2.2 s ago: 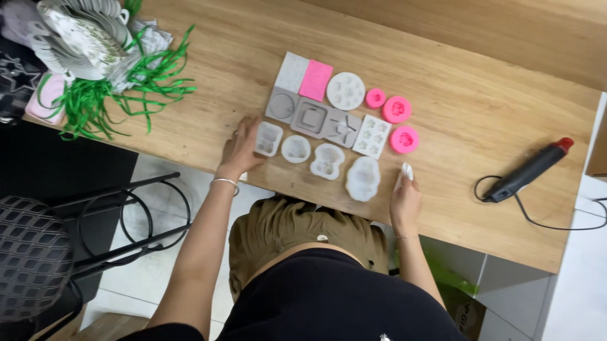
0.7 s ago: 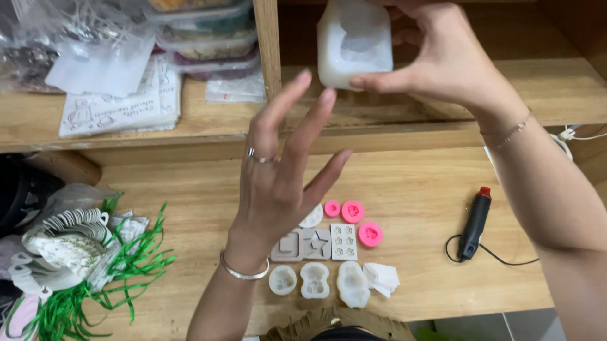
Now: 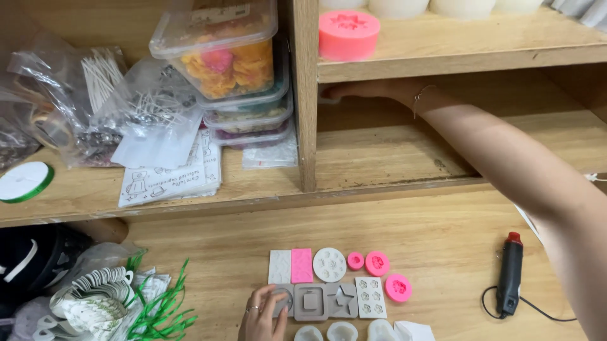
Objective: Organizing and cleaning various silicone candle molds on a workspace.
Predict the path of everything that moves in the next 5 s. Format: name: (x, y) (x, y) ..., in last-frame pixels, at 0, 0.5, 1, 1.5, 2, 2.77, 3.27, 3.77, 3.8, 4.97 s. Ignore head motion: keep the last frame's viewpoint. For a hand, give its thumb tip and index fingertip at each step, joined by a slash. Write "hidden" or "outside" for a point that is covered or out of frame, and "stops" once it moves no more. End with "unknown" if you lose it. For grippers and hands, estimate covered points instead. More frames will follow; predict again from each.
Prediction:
square translucent silicone mold: (327, 96) (333, 99) hidden hidden hidden (325, 65) stops
round translucent silicone mold: (308, 334) (308, 334) (299, 321) (296, 297) (342, 233) (372, 62) (360, 69) hidden hidden hidden
gray mold with oval cavity: (281, 300) (281, 300) (281, 300) (281, 300) (281, 300) (281, 300) (281, 300) (281, 300) (281, 300) (274, 252)
left hand: (284, 307)/(283, 293) (296, 304)/(290, 284) outside/(301, 303) (312, 314)/(288, 279) (359, 256)/(316, 209) (310, 260)/(298, 248) (297, 280)/(293, 271) (277, 295)/(261, 271) (272, 296)/(258, 270) (275, 267)/(272, 262)
right hand: (330, 91)/(329, 71) (324, 119)/(332, 89) (343, 255)/(339, 247) (315, 321)/(308, 290) (350, 267)/(360, 190) (364, 73)/(377, 33) (354, 68)/(359, 34) unknown

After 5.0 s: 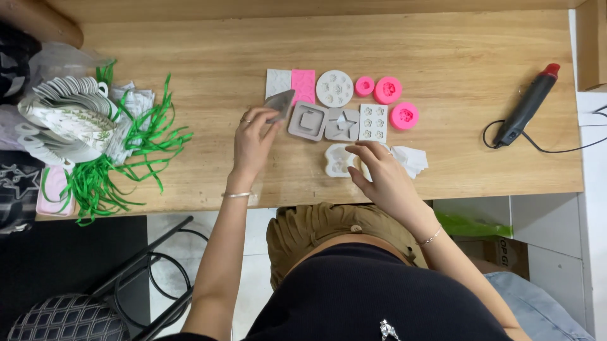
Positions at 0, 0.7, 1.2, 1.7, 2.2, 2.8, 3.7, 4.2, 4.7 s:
bear-shaped translucent silicone mold: (339, 160) (339, 160) (339, 160) (339, 160) (335, 171) (456, 152) outside hidden hidden
gray mold with oval cavity: (280, 105) outside outside hidden hidden outside stops
crumpled white tissue: (410, 160) (410, 160) (410, 160) (410, 160) (419, 158) (429, 156) (449, 152) stops
left hand: (280, 122)/(276, 116) (364, 159)/(350, 142) (330, 195)/(326, 177) (326, 196)/(334, 151) (326, 187)/(335, 151) (439, 216)/(478, 87) (455, 131)/(457, 84) (430, 159)/(427, 133) (360, 180)/(363, 148)
right hand: (350, 169)/(349, 149) outside outside (517, 91)/(513, 75) (387, 182)/(388, 158) (462, 216)/(483, 107) outside unknown

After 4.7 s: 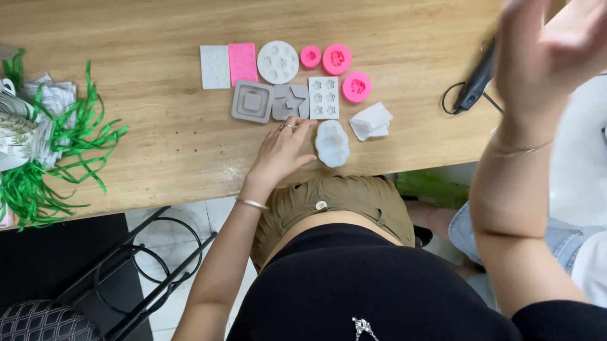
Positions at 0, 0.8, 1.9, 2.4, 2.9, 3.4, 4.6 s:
large oval translucent silicone mold: (332, 143) (324, 149) outside outside outside hidden hidden
round pink silicone mold: (356, 87) (356, 87) (356, 87) (356, 87) (356, 87) (356, 87) (391, 58)
left hand: (311, 155)/(311, 122) (316, 146)/(308, 135) outside outside outside (365, 3)/outside (324, 147)/(325, 134)

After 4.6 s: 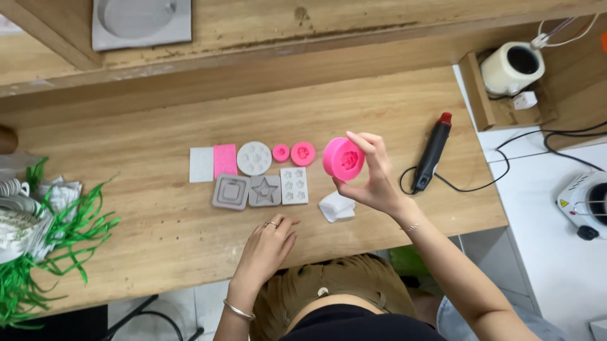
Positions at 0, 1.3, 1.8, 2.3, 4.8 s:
round pink silicone mold: (343, 159) outside hidden hidden hidden
left hand: (295, 235)/(296, 223) (429, 39)/outside (412, 48)/(382, 39) (325, 48)/(339, 32) (266, 138)/(266, 128)
right hand: (337, 178)/(351, 134) outside (450, 80)/(455, 68) (289, 157)/(295, 133) unknown

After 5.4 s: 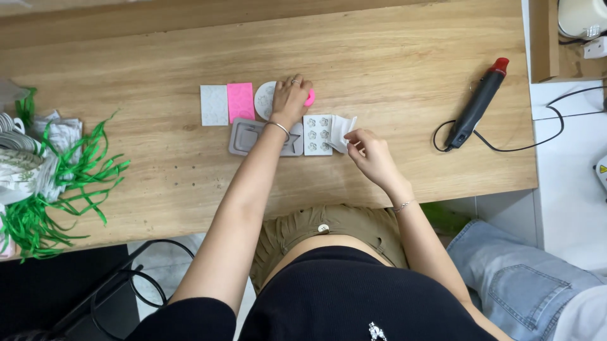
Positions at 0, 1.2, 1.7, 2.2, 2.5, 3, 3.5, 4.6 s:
small round pink silicone mold: (309, 98) outside hidden hidden hidden hidden hidden hidden
white round multi-flower mold: (267, 99) (267, 99) (267, 99) (267, 99) (267, 99) (285, 83) (287, 85) outside
crumpled white tissue: (340, 133) (368, 130) (368, 130) (368, 130) (368, 130) (370, 120) (379, 122) (379, 122)
gray mold with square cavity: (246, 137) (246, 137) (246, 137) (255, 125) (266, 123) stops
left hand: (303, 105)/(309, 86) (373, 159)/(373, 123) (335, 172)/(333, 149) (276, 162)/(264, 141) (275, 118)/(260, 94) (294, 107)/(285, 61) (294, 110)/(288, 69) outside
right hand: (349, 145)/(346, 138) outside unknown

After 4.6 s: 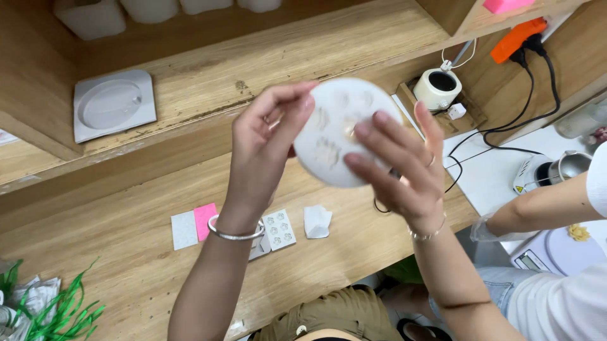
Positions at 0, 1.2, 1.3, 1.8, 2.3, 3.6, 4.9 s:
white round multi-flower mold: (347, 132) hidden hidden hidden hidden outside outside
white rectangular six-flower mold: (279, 230) (279, 230) (279, 230) (267, 222) (271, 225) (337, 22) (283, 7)
left hand: (308, 106)/(311, 89) (288, 273)/(271, 264) (285, 267)/(270, 251) (254, 249)/(253, 229) (253, 259)/(249, 233) (271, 278)/(269, 262) (233, 263)/(235, 239)
right hand: (360, 154)/(348, 155) (431, 61)/(428, 63) (420, 76)/(416, 76) (262, 244)/(252, 223) (274, 250)/(256, 231) (381, 18)/outside (244, 191)/(230, 186)

